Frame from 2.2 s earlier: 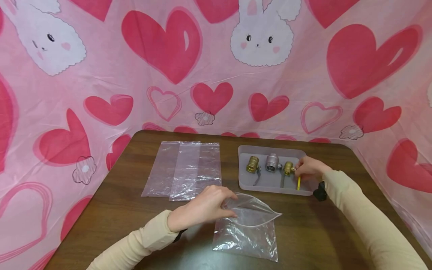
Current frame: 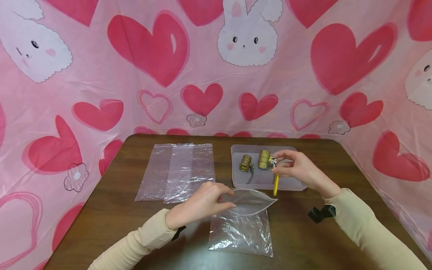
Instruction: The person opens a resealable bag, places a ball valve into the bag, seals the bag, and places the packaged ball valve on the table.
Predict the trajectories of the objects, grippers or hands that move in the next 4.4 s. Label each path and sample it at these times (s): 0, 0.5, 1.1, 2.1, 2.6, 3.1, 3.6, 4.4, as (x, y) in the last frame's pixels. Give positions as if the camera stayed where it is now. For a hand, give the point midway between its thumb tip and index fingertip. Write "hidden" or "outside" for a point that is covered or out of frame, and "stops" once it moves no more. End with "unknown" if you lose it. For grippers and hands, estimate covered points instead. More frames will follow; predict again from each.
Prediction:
brass ball valve with yellow handle: (269, 163) (262, 162) (251, 177) (243, 197) (241, 203) (240, 207) (239, 211) (239, 215)
right hand: (273, 166) (267, 166) (256, 180) (251, 199) (249, 204) (249, 206) (245, 213) (246, 215)

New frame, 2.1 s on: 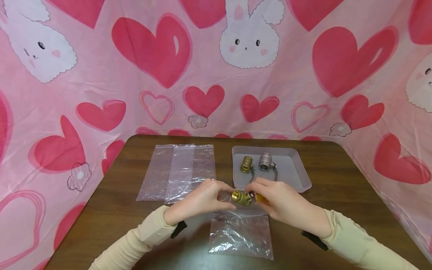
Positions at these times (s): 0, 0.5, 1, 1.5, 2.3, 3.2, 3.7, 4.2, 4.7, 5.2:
clear resealable plastic bag: (242, 226) (242, 227) (242, 227) (241, 226) (238, 227) (237, 227) (238, 225) (239, 221) (238, 215) (239, 211)
brass ball valve with yellow handle: (244, 198) (242, 203) (241, 207) (240, 212) (240, 216) (244, 215) (242, 214) (241, 222) (240, 233) (240, 234)
left hand: (236, 204) (238, 205) (236, 206) (236, 204) (239, 206) (239, 207) (233, 206) (227, 194) (218, 186) (211, 178)
right hand: (252, 199) (250, 204) (250, 207) (246, 214) (246, 216) (272, 217) (273, 204) (274, 193) (275, 185) (278, 184)

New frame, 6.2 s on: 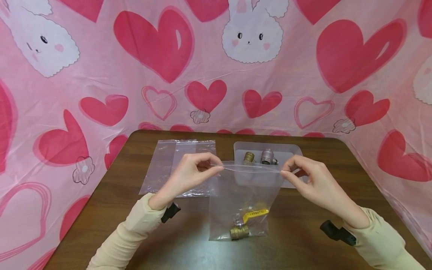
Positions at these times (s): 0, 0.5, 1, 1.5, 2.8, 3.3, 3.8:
left hand: (223, 171) (224, 170) (228, 171) (230, 171) (233, 175) (236, 177) (242, 179)
right hand: (283, 177) (285, 178) (286, 179) (284, 178) (278, 182) (273, 186) (271, 186)

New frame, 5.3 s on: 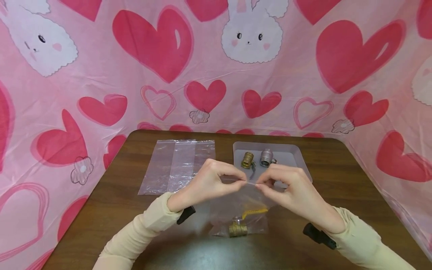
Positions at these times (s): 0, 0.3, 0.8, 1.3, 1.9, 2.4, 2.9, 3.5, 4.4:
clear resealable plastic bag: (242, 207) (242, 206) (241, 204) (240, 202) (240, 200) (239, 200) (238, 203) (239, 200) (232, 194)
left hand: (247, 185) (239, 180) (224, 175) (219, 171) (220, 167) (229, 170) (233, 169) (233, 169) (217, 154)
right hand: (259, 189) (263, 189) (273, 188) (278, 185) (281, 184) (275, 182) (272, 181) (253, 208) (252, 211)

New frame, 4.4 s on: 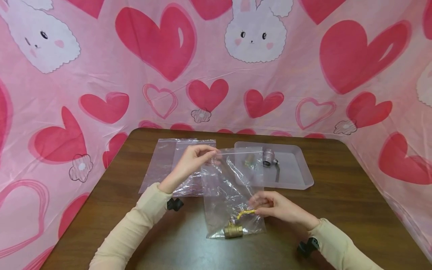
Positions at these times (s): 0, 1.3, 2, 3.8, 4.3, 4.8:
clear resealable plastic bag: (234, 194) (255, 199) (279, 196) hidden (337, 189) (342, 190)
brass ball valve with yellow handle: (236, 227) (257, 234) (281, 230) hidden (336, 215) (343, 210)
left hand: (219, 154) (218, 172) (218, 185) (194, 180) (191, 179) (189, 179)
right hand: (253, 211) (274, 212) (302, 209) unknown

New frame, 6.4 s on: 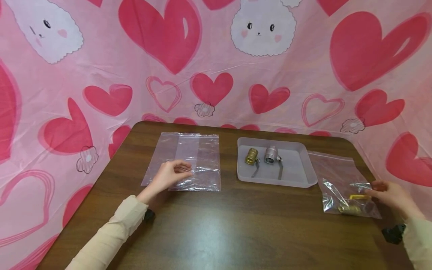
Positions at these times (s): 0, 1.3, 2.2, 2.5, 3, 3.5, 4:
left hand: (191, 172) (182, 152) (181, 141) stops
right hand: (375, 190) (298, 192) (236, 194) (225, 191) (221, 188) (218, 186) (218, 185)

